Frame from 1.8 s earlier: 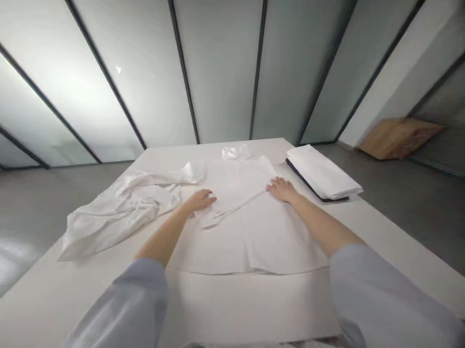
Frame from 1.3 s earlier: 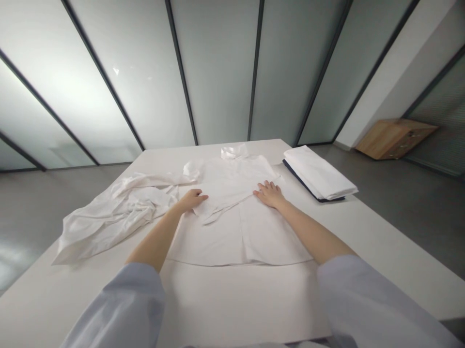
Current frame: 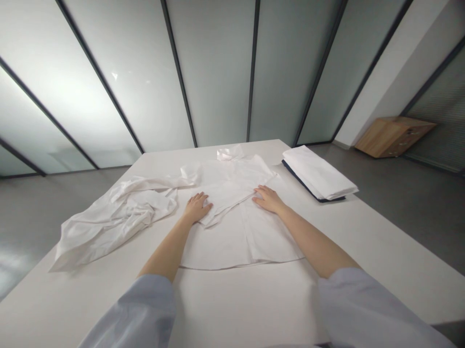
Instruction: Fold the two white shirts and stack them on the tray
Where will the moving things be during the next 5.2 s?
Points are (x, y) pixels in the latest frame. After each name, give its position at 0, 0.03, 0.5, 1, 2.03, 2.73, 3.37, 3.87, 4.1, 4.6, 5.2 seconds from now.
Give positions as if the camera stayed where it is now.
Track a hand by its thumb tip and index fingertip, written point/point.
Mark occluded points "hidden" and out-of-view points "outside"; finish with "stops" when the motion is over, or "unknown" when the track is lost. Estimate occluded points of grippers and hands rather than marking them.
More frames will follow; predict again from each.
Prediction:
left hand: (211, 205)/(208, 196) (211, 205)/(208, 196) (211, 205)/(208, 196) (210, 205)/(208, 196) (194, 188)/(184, 176) (213, 185)/(215, 174) (231, 200)/(231, 192) (226, 198)/(227, 195) (226, 198)/(224, 187) stops
right hand: (253, 199)/(254, 190) (253, 199)/(254, 190) (253, 199)/(254, 190) (253, 199)/(254, 190) (253, 199)/(253, 190) (254, 199)/(253, 191) (248, 181)/(249, 180) (235, 177)/(233, 178) (261, 177)/(260, 174) (249, 176)/(247, 173) (279, 173)/(280, 168)

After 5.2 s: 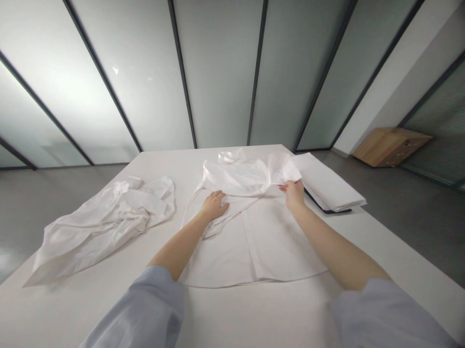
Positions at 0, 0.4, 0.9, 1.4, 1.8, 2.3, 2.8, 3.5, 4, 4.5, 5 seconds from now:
white shirt: (236, 211) (236, 211) (234, 210) (233, 211) (233, 211) (234, 212) (234, 214) (234, 216) (234, 216) (235, 218) (235, 241)
left hand: (227, 204)/(225, 195) (214, 197)/(216, 188) (201, 184)/(206, 183) (190, 186)/(193, 180) (197, 181)/(196, 174) (211, 195)/(216, 194) (207, 199)/(202, 192) (210, 199)/(203, 192) (209, 200)/(203, 191) (209, 204)/(208, 195) (206, 198)/(205, 189)
right hand: (283, 180)/(283, 174) (300, 190)/(303, 186) (299, 192)/(296, 192) (285, 201)/(282, 197) (288, 202)/(287, 201) (272, 200)/(271, 198) (272, 209)/(271, 200) (281, 209)/(281, 209) (283, 207)/(281, 201) (257, 205)/(256, 197) (259, 200)/(261, 195)

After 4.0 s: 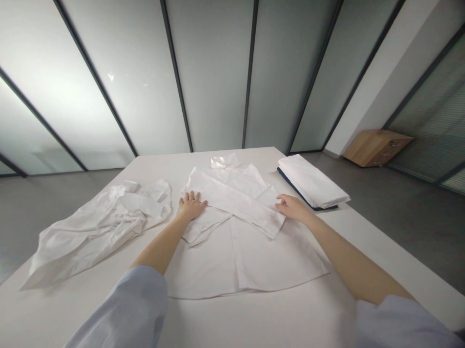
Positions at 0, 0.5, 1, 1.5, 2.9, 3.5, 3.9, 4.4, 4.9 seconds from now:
white shirt: (230, 217) (230, 219) (231, 241) (231, 241) (233, 262) (234, 262) (233, 263) (233, 263) (235, 260)
left hand: (205, 202)/(199, 194) (205, 206)/(205, 197) (202, 200)/(201, 192) (188, 185)/(187, 186) (208, 188)/(203, 178) (210, 186)/(212, 184) (209, 196)/(212, 197) (215, 194)/(209, 188) (225, 206)/(217, 194)
right hand: (276, 207)/(274, 201) (252, 205)/(251, 198) (253, 200)/(255, 196) (252, 197)/(253, 193) (248, 187)/(249, 179) (244, 184)/(242, 183) (246, 194)/(242, 196) (233, 195)/(237, 187) (233, 192)/(242, 184)

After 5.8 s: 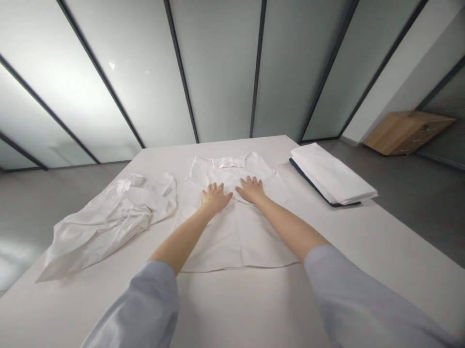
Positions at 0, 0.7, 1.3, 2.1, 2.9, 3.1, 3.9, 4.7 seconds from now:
white shirt: (234, 201) (234, 195) (235, 195) (235, 195) (234, 191) stops
left hand: (231, 194)/(222, 187) (229, 200)/(222, 191) (223, 215)/(219, 202) (220, 213)/(220, 211) (230, 223)/(226, 205) (238, 234)/(236, 213) (239, 229)/(237, 220) (214, 226)/(225, 220)
right hand: (235, 188)/(240, 180) (249, 207)/(251, 196) (254, 208)/(254, 197) (258, 208)/(256, 208) (252, 212)/(250, 205) (252, 213)/(247, 213) (248, 221)/(246, 222) (260, 222)/(251, 221)

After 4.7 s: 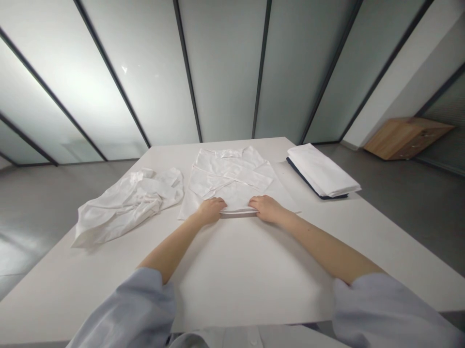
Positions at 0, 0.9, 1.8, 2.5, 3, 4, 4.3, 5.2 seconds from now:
white shirt: (235, 182) (239, 192) (238, 197) (238, 192) (235, 184) (236, 191) (236, 188) (237, 195)
left hand: (217, 213)/(227, 209) (179, 197)/(176, 201) (228, 192)/(220, 185) (241, 201)/(232, 192) (233, 191)/(229, 184) (215, 202)/(213, 194) (221, 204)/(218, 193) (215, 187)/(210, 189)

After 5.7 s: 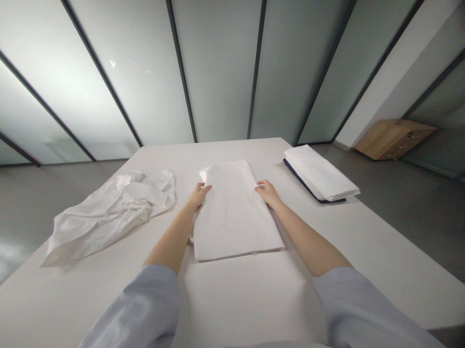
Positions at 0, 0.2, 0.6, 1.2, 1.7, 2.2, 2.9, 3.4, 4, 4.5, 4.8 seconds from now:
white shirt: (232, 205) (233, 208) (231, 209) (232, 208) (233, 208) (231, 205) (231, 162) (229, 186) stops
left hand: (211, 187)/(207, 183) (211, 187)/(202, 180) (204, 185)/(198, 178) (211, 191)/(203, 180) (211, 194)/(211, 186) (210, 195)/(209, 191) (203, 149)/(200, 145) (209, 206)/(211, 198) (205, 200)/(204, 192) (203, 204)/(208, 192) (204, 199)/(206, 191)
right hand: (256, 189)/(255, 183) (259, 190)/(257, 180) (259, 189)/(253, 183) (257, 192)/(252, 186) (259, 194)/(251, 186) (261, 195)/(256, 193) (266, 147)/(263, 145) (263, 201)/(256, 195) (259, 200)/(252, 193) (256, 203)/(251, 195) (256, 196)/(252, 193)

